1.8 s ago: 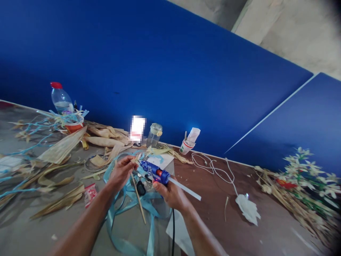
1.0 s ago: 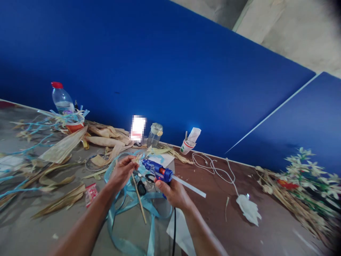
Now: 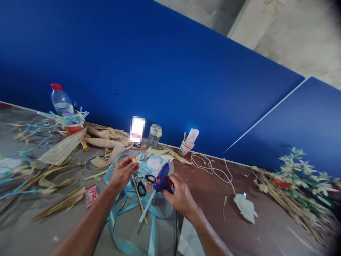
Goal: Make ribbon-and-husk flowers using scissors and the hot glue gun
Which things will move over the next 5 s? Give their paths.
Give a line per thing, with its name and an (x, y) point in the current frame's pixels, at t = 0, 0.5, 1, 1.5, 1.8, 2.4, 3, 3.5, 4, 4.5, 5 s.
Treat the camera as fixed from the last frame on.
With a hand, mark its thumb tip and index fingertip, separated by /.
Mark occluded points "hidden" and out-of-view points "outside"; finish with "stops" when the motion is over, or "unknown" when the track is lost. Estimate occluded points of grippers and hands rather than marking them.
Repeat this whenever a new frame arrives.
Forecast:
blue hot glue gun: (163, 179) (167, 183) (174, 187) stops
small corn-husk flower: (137, 159) (141, 160) (142, 162) (145, 163) (144, 162) (144, 163) (144, 161) (144, 160) (144, 161) (144, 160) (146, 164)
left hand: (137, 161)/(136, 160) (140, 164)/(140, 163) (142, 164)/(141, 166) (142, 166)/(142, 167) (142, 164)/(141, 166) (143, 165)/(142, 166) (142, 163)/(140, 164) (143, 163)/(140, 164) (144, 163)/(141, 162) (144, 164)/(143, 164) (146, 167)/(146, 168)
right hand: (164, 189)/(166, 186) (163, 176)/(158, 170) (147, 164)/(145, 161) (148, 159)/(147, 162) (148, 159)/(148, 162) (147, 160)/(149, 163) (145, 164)/(145, 163) (145, 165)/(145, 163) (146, 165)/(146, 164) (153, 160)/(151, 160) (151, 160)/(149, 165)

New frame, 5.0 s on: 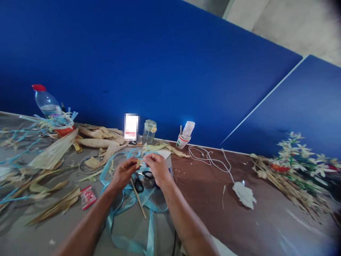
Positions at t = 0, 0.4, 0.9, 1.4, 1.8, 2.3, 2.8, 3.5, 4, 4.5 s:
small corn-husk flower: (140, 161) (140, 162) (140, 162) (137, 158) (135, 157) (136, 157) (135, 157) (133, 158) (131, 157) (136, 159)
left hand: (140, 165)/(140, 165) (140, 166)/(140, 166) (140, 166)/(140, 166) (138, 161)/(136, 161) (137, 161)/(133, 160) (136, 160)/(135, 161) (135, 160)/(134, 164) (134, 159)/(133, 164) (132, 158)/(134, 161) (138, 161)/(137, 164)
right hand: (144, 157)/(143, 162) (144, 158)/(144, 162) (144, 156)/(144, 161) (148, 150)/(145, 157) (143, 159)/(142, 159) (137, 162)/(138, 157) (141, 158)/(139, 158) (137, 162)/(138, 163) (140, 158)/(141, 162) (141, 157)/(143, 163)

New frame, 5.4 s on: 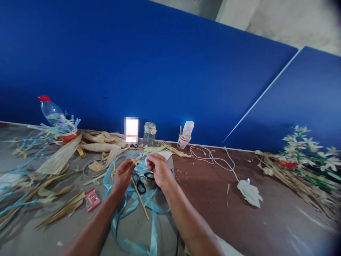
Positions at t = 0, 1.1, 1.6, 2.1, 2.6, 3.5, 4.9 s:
right hand: (147, 156)/(148, 161) (139, 160)/(138, 166) (136, 167)/(138, 166) (135, 170)/(137, 168) (135, 167)/(138, 164) (137, 164)/(143, 166) (137, 164)/(141, 163)

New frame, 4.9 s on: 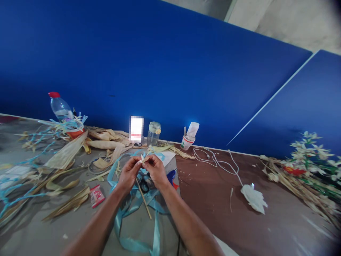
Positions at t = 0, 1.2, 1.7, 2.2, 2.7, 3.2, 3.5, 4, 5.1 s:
small corn-husk flower: (143, 159) (144, 158) (143, 157) (137, 156) (139, 158) (132, 153) (130, 151) (127, 150) (135, 157)
left hand: (142, 161)/(142, 161) (144, 163)/(144, 163) (144, 162)/(144, 162) (140, 159)/(140, 161) (141, 160)/(140, 160) (134, 157)/(134, 158) (132, 157)/(131, 156) (129, 156)/(129, 155) (136, 162)/(138, 160)
right hand: (142, 163)/(145, 162) (144, 161)/(147, 160) (145, 161)/(147, 160) (154, 159)/(155, 159) (151, 163)/(150, 163) (154, 162)/(151, 163) (143, 177)/(140, 178) (143, 169)/(142, 165) (135, 160)/(135, 157)

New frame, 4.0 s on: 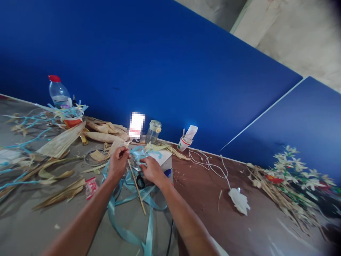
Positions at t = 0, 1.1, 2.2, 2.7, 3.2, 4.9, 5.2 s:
small corn-husk flower: (127, 144) (134, 152) (119, 150) (123, 152) (123, 152) (119, 149) (120, 150)
left hand: (129, 151)/(128, 150) (134, 157)/(136, 156) (124, 150)/(122, 148) (127, 151)/(126, 150) (128, 152)/(127, 150) (119, 149)/(123, 151) (122, 151)/(124, 149)
right hand: (141, 165)/(139, 162) (134, 155)/(134, 153) (138, 162)/(138, 164) (160, 150)/(159, 154) (157, 156)/(156, 158) (147, 166)/(143, 168) (146, 176)/(142, 175)

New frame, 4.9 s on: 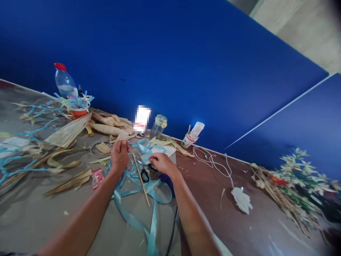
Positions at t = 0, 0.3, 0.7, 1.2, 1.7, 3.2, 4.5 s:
small corn-husk flower: (125, 142) (126, 143) (127, 143) (149, 151) (146, 152) (148, 153) (141, 146)
black-handled scissors: (145, 172) (145, 173) (151, 165) (151, 171) (151, 171) (151, 171) (147, 167)
left hand: (125, 142)/(128, 144) (127, 144)/(129, 143) (130, 144)/(132, 143) (148, 152)/(151, 154) (147, 151)/(148, 155) (148, 153)/(147, 155) (143, 148)/(142, 147)
right hand: (151, 160)/(148, 162) (151, 170)/(146, 169) (158, 164)/(155, 165) (152, 153)/(155, 149) (149, 154)/(150, 156) (149, 155)/(149, 158) (153, 170)/(151, 164)

